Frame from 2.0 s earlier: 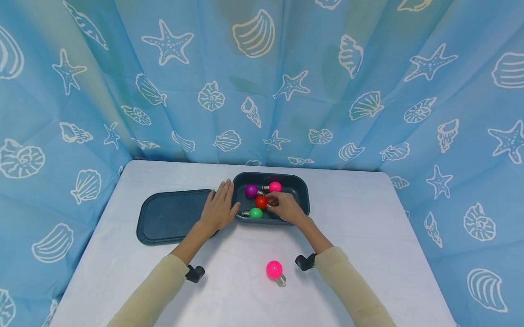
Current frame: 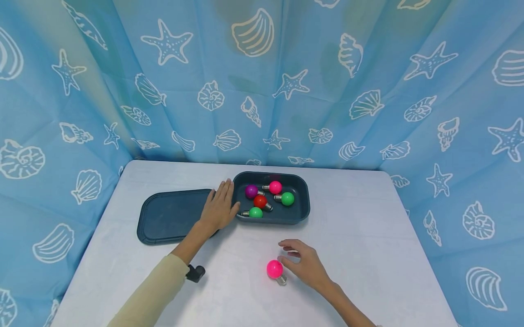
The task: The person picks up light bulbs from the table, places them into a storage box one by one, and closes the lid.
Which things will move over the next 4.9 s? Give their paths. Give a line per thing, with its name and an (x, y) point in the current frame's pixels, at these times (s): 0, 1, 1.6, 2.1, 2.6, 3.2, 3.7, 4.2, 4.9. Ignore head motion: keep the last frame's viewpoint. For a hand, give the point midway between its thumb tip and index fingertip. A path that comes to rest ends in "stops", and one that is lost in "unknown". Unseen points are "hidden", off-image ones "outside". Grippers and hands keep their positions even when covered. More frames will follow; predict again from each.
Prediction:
pink light bulb: (275, 271) (276, 269) (279, 242) (283, 220) (283, 207) stops
right hand: (282, 247) (278, 264) (281, 239) (286, 217) (285, 204) stops

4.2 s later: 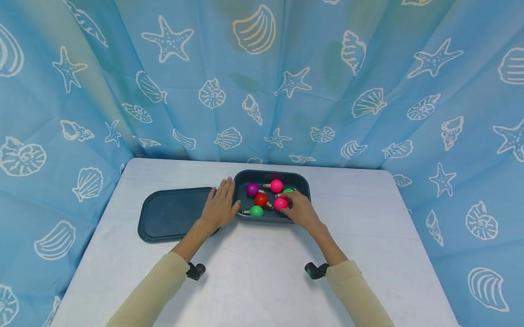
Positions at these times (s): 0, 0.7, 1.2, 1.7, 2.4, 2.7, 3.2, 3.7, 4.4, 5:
right hand: (284, 201) (284, 203) (284, 202) (284, 200) (258, 212) (244, 216) (224, 219) (221, 210) (219, 211) (216, 211)

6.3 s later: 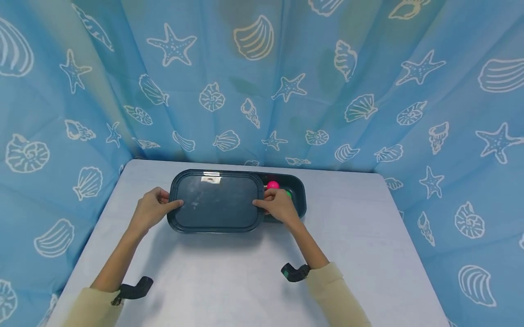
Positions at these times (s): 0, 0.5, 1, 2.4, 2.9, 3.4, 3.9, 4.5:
dark blue box lid: (217, 201) (238, 190) (252, 184) (270, 179) (269, 181) stops
left hand: (184, 199) (204, 189) (217, 184) (235, 178) (238, 183) (237, 183) (237, 184) (239, 187)
right hand: (262, 200) (282, 192) (295, 185) (311, 183) (312, 188) (315, 189) (311, 191) (308, 194)

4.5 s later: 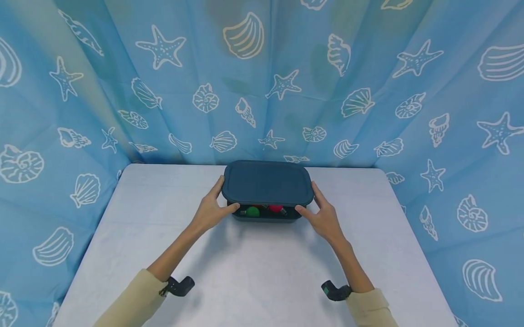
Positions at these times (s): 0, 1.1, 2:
dark blue box lid: (267, 183) (266, 190) (266, 194)
left hand: (236, 188) (238, 196) (239, 201)
right hand: (307, 192) (301, 199) (300, 203)

